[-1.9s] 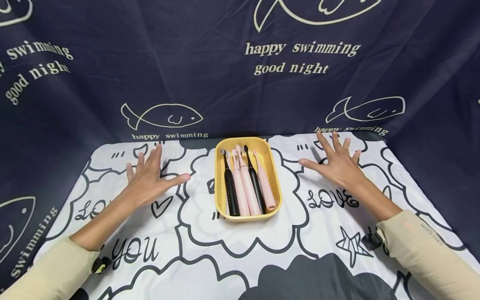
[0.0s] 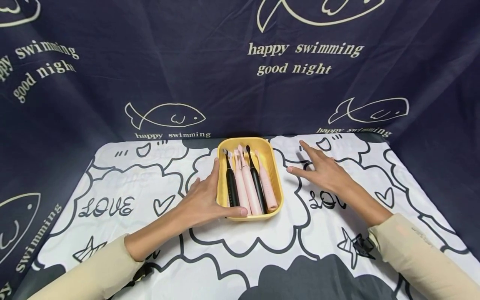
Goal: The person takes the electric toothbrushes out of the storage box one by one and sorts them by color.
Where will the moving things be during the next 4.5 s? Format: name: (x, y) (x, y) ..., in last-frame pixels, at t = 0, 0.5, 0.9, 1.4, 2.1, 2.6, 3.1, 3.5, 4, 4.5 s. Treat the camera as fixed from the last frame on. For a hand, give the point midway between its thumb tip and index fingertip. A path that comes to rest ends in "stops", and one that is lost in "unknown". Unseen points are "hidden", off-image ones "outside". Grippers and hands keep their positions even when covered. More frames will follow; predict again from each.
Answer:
right hand: (300, 153) (294, 156) (290, 155) (282, 154) (269, 163) (267, 166) (266, 166) (267, 171) stops

